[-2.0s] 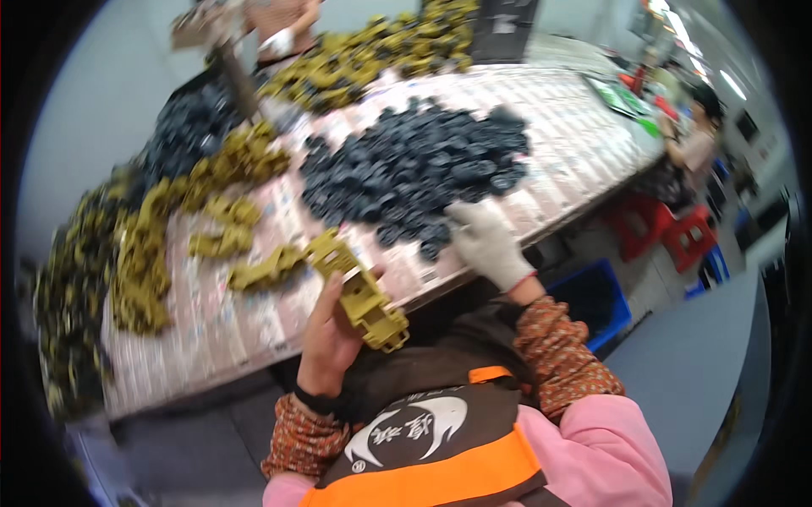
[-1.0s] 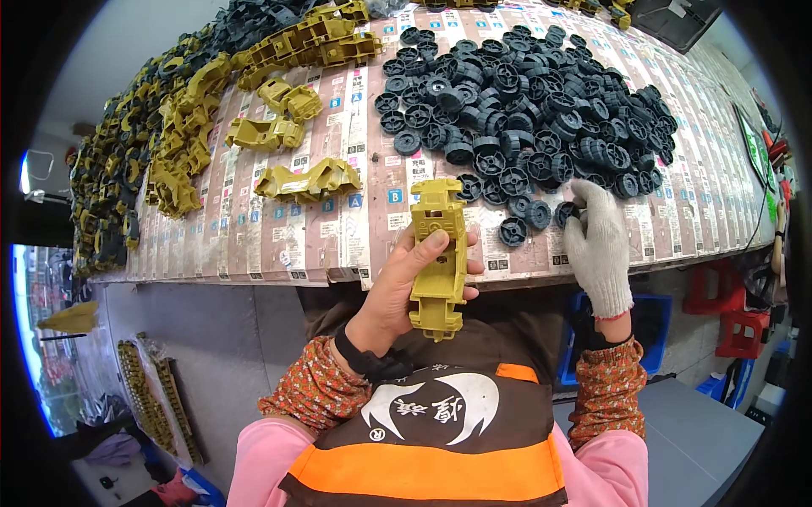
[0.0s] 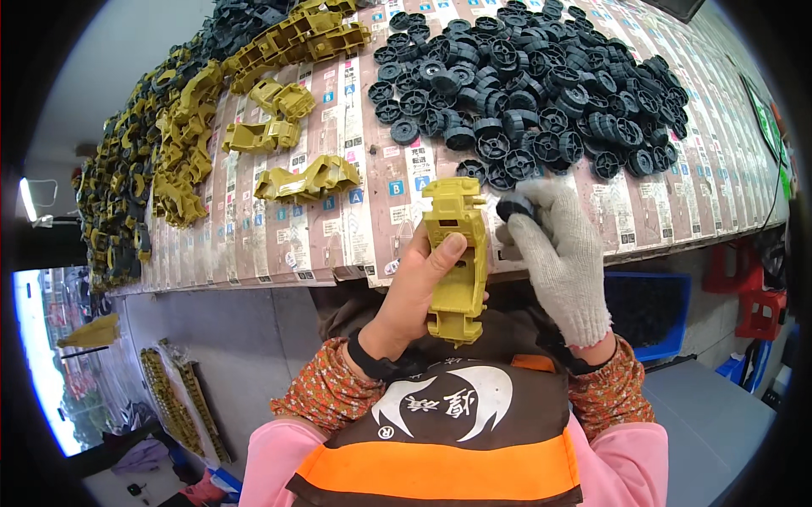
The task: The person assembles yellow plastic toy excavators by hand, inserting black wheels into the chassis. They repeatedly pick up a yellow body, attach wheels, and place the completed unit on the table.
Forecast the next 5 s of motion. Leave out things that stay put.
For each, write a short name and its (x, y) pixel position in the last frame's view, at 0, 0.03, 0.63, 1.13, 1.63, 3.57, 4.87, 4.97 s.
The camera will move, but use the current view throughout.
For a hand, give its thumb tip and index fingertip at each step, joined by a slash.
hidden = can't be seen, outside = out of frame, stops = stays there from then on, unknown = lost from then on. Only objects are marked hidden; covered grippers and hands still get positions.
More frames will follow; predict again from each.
yellow toy chassis: (455, 260) (455, 261) (474, 272) (457, 258) (426, 229) (480, 259) (461, 281) (462, 283)
black toy wheel: (514, 208) (513, 203) (491, 202) (473, 201) (420, 162) hidden hidden hidden
black toy wheel: hidden hidden (547, 198) (546, 197) (524, 233) hidden hidden hidden
black toy wheel: hidden hidden hidden (521, 223) (521, 223) (521, 223) (501, 237) (506, 235)
left hand: (460, 233)/(465, 221) (461, 236)/(466, 222) (489, 271)/(474, 236) (470, 245)/(469, 227) (419, 204)/(435, 195) (429, 274)/(442, 209) (483, 277)/(451, 210) (484, 278)/(452, 210)
right hand: (517, 219)/(519, 196) (515, 218)/(516, 194) (512, 251)/(509, 214) (561, 209)/(560, 180) (535, 246)/(530, 209) (528, 298)/(526, 277) (504, 252)/(504, 225) (508, 250)/(507, 223)

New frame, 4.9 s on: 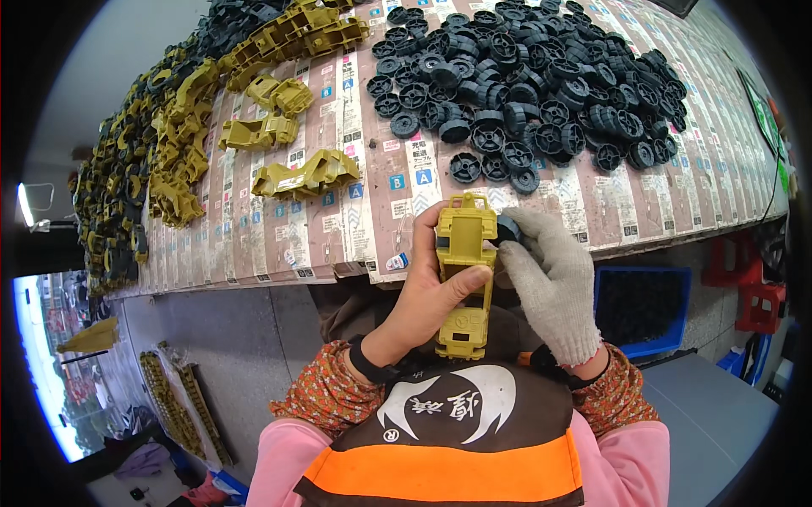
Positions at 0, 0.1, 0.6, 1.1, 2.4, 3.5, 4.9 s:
yellow toy chassis: (466, 275) (466, 277) (473, 278) (471, 277) (427, 239) (433, 230) hidden
black toy wheel: (506, 229) (511, 227) (510, 230) (510, 231) (431, 188) hidden hidden
black toy wheel: (524, 180) (524, 180) (524, 180) (524, 180) (532, 200) hidden hidden
left hand: (488, 270)/(454, 203) (490, 271)/(455, 203) (498, 279)/(460, 206) (496, 278)/(455, 206) (428, 213)/(408, 185) (458, 235)/(362, 171) (321, 228)/(278, 192)
right hand: (510, 245)/(509, 217) (513, 242)/(512, 216) (511, 247)/(511, 216) (513, 249)/(511, 220) (527, 207)/(535, 187) (496, 310)/(484, 243) outside

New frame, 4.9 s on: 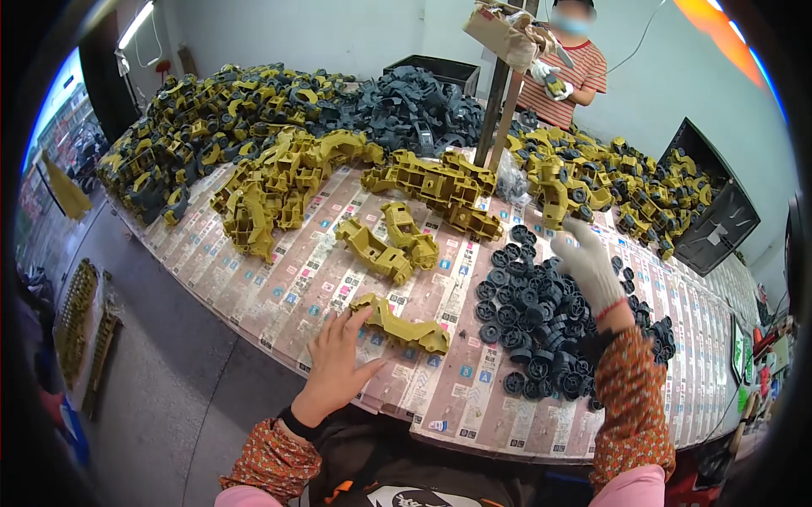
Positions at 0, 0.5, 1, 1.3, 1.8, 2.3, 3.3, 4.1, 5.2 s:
yellow toy chassis: (400, 327) (414, 334) (409, 320) (369, 344) (450, 417) (455, 433) (462, 437) (484, 421) (464, 452)
black toy wheel: hidden hidden hidden (571, 381) (529, 413) (522, 420) (504, 419) (505, 411) (504, 407)
left hand: (379, 361)/(366, 314) (381, 341)/(365, 313) (355, 312)/(341, 289) (318, 300)/(330, 288) (429, 356)/(456, 358) (437, 375)/(465, 383) (446, 386)/(466, 382) (470, 464)/(492, 462) (474, 425)/(469, 399)
right hand: (559, 241)/(567, 224) (574, 391)/(579, 371) (584, 397)/(592, 378) (573, 392)/(581, 371) (523, 421)/(537, 397) (521, 424)/(528, 407) (505, 426)/(507, 411) (510, 414)/(503, 406) (507, 414)/(505, 398)

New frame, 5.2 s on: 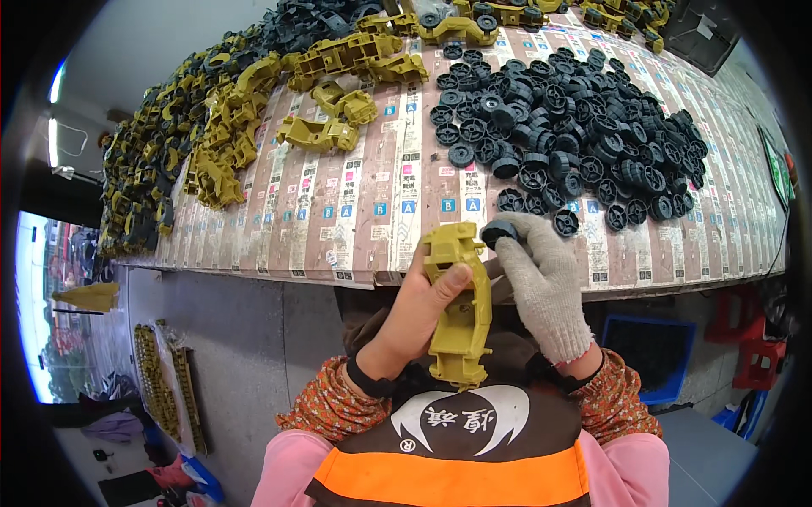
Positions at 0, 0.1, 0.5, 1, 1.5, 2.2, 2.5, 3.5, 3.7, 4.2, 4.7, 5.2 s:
yellow toy chassis: (459, 304) (463, 303) (468, 302) (472, 301) (476, 302) (419, 254) (409, 251) (458, 261) (471, 274) (495, 255) (458, 256) (477, 282)
black toy wheel: (500, 234) (498, 236) (501, 240) (501, 242) (470, 221) (425, 193) (408, 189) hidden hidden hidden hidden hidden
black toy wheel: (510, 202) (510, 202) (510, 202) (510, 202) (510, 202) (508, 204) (481, 257) hidden hidden hidden hidden hidden
black toy wheel: (566, 223) (566, 223) (566, 223) (566, 223) (566, 223) (566, 223) (566, 223) (566, 223) (566, 223) (566, 223) (565, 222) (521, 234)
left hand: (464, 265)/(460, 238) (471, 269)/(463, 239) (482, 277)/(464, 242) (489, 284)/(469, 244) (498, 300)/(472, 250) (420, 224)/(415, 205) (406, 218)/(405, 205) (485, 276)/(435, 207) (490, 289)/(472, 210) (461, 260)/(464, 208) (450, 238)/(457, 203) (493, 268)/(472, 220)
right hand: (506, 242)/(498, 224) (503, 247)/(496, 226) (507, 254)/(500, 228) (505, 256)/(499, 231) (507, 287)/(505, 247) (520, 206)/(516, 191) (484, 259)/(486, 243) (496, 307)/(478, 280) (523, 266)/(526, 219) (544, 280)/(543, 264) (572, 225)/(579, 215) (521, 246)/(521, 223)

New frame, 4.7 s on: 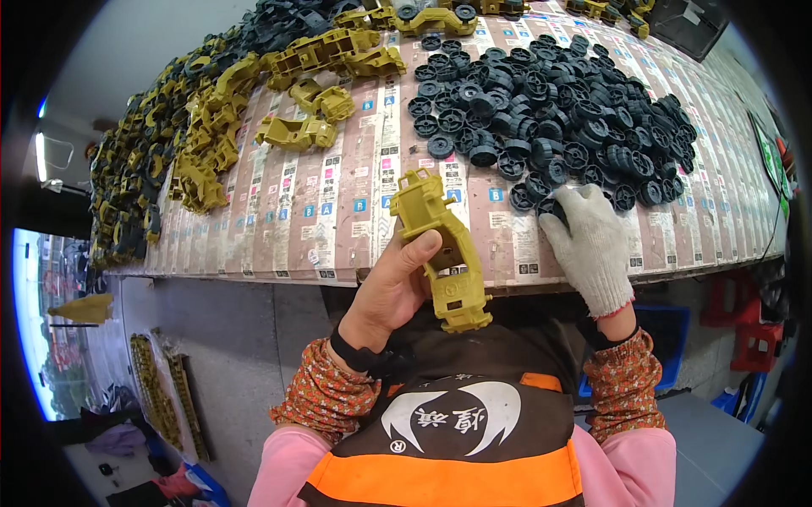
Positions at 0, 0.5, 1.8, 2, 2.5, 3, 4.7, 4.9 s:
yellow toy chassis: (440, 250) (461, 275) (449, 270) (449, 270) (437, 252) (427, 244) outside outside
black toy wheel: (551, 210) (503, 225) (469, 231) (469, 232) (453, 198) (436, 187) hidden hidden
black toy wheel: (523, 196) (523, 196) (527, 197) (534, 196) (547, 228) (488, 258) hidden hidden
left hand: (430, 231)/(438, 195) (476, 260)/(454, 212) (467, 256)/(439, 207) (467, 258)/(439, 208) (432, 219)/(438, 202) (429, 215)/(422, 195) (300, 192)/(279, 171) (259, 158)/(229, 140)
right hand: (558, 214)/(565, 203) (505, 237)/(504, 213) (549, 202)/(542, 186) (555, 199)/(550, 182) (545, 233)/(544, 212) (495, 267)/(494, 245) outside/(464, 7) (460, 15)/(475, 7)

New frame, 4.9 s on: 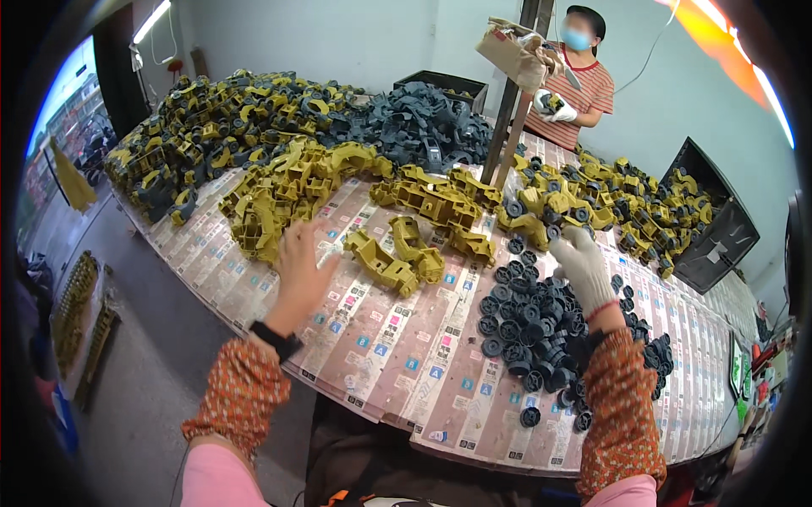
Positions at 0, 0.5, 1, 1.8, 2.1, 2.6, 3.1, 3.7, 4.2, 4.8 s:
yellow toy chassis: (381, 264) (406, 270) (400, 250) (388, 398) (411, 423) (431, 441) (435, 448) (448, 454) (454, 461) (436, 424)
black toy wheel: hidden (570, 397) (568, 404) (566, 416) (553, 426) (540, 419) (546, 416) (489, 430) (480, 413) (468, 391)
left hand: (336, 257)/(322, 222) (384, 248)/(371, 234) (377, 233)/(356, 211) (397, 353)/(434, 353) (426, 384)/(450, 377) (447, 399)/(465, 385) (452, 414)/(465, 395) (477, 441)/(469, 393) (483, 465)/(485, 412) (444, 386)/(456, 386)
right hand: (556, 246)/(564, 237) (570, 410)/(579, 383) (571, 412)/(585, 384) (563, 421)/(576, 399) (557, 430)/(563, 411) (543, 430)/(552, 408) (542, 426)/(546, 414) (488, 443)/(498, 422) (487, 464)/(492, 446) (514, 421)/(524, 412)

